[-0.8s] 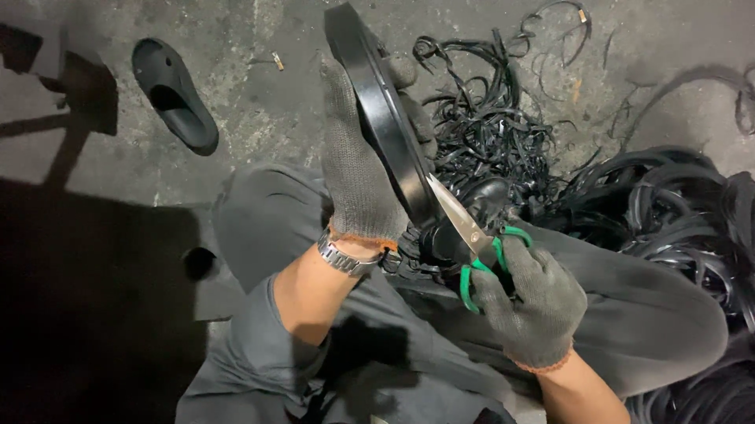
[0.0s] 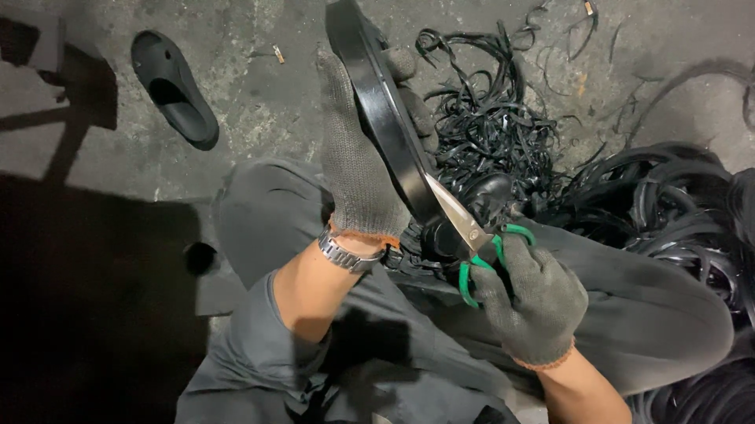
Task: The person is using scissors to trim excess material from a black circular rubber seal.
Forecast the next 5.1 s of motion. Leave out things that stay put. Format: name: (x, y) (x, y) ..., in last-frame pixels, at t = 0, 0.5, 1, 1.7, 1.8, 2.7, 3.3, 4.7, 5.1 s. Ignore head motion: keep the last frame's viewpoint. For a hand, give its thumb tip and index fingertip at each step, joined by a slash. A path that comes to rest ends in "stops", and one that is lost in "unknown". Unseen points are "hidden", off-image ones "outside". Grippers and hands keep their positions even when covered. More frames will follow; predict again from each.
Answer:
black circular rubber seal: (385, 112) (393, 111) (406, 109) (413, 112) (416, 113) (427, 119) (443, 122) (395, 115) (396, 115)
green-handled scissors: (474, 234) (477, 234) (485, 231) (497, 227) (499, 226) (501, 214) (527, 218) (480, 236) (479, 235)
left hand: (324, 59)/(404, 71) (353, 82)/(411, 80) (385, 106)/(430, 105) (423, 125)/(461, 136) (430, 129)/(461, 148) (442, 115)/(474, 119) (412, 89)/(458, 111) (355, 88)/(413, 88) (354, 90)/(409, 87)
right hand: (473, 263)/(500, 232) (473, 266)/(502, 236) (479, 264)/(506, 235) (494, 261)/(516, 236) (495, 259)/(520, 234) (505, 247)/(522, 216) (527, 252)/(549, 217) (477, 268)/(507, 235) (474, 269)/(508, 234)

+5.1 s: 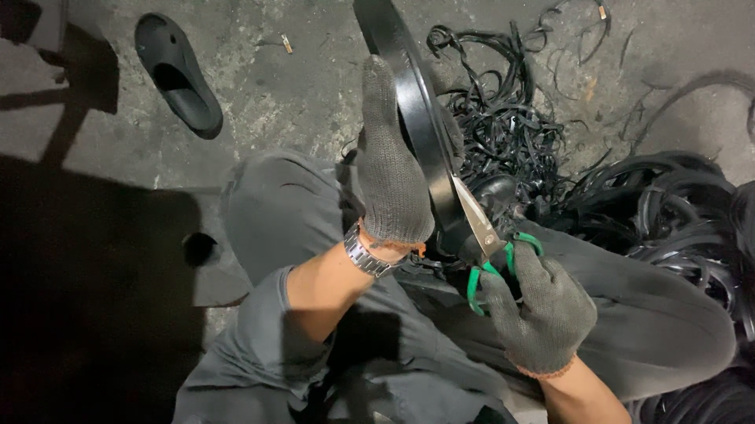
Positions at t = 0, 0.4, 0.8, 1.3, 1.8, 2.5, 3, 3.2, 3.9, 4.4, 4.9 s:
black circular rubber seal: (415, 114) (423, 113) (425, 113) (422, 118) (439, 121) (436, 120) (422, 119) (416, 115) (423, 109) (434, 112) (443, 117)
green-handled scissors: (488, 239) (491, 240) (493, 240) (496, 234) (494, 232) (498, 233) (502, 234) (494, 239) (503, 237) (506, 233) (516, 227)
left hand: (375, 86)/(430, 87) (385, 104)/(421, 93) (397, 109)/(417, 89) (381, 84)/(446, 87) (409, 103)/(462, 124) (413, 124)/(436, 106) (384, 95)/(440, 98) (376, 97)/(430, 96) (423, 138)/(420, 110) (442, 129)/(470, 140) (465, 143)/(474, 159)
right hand: (481, 273)/(518, 239) (483, 272)/(519, 242) (486, 271)/(521, 241) (484, 269)/(523, 230) (479, 268)/(519, 231) (489, 270)/(517, 235) (508, 268)/(526, 236) (499, 270)/(521, 238) (492, 268)/(525, 239) (499, 266)/(525, 240) (510, 264)/(535, 232)

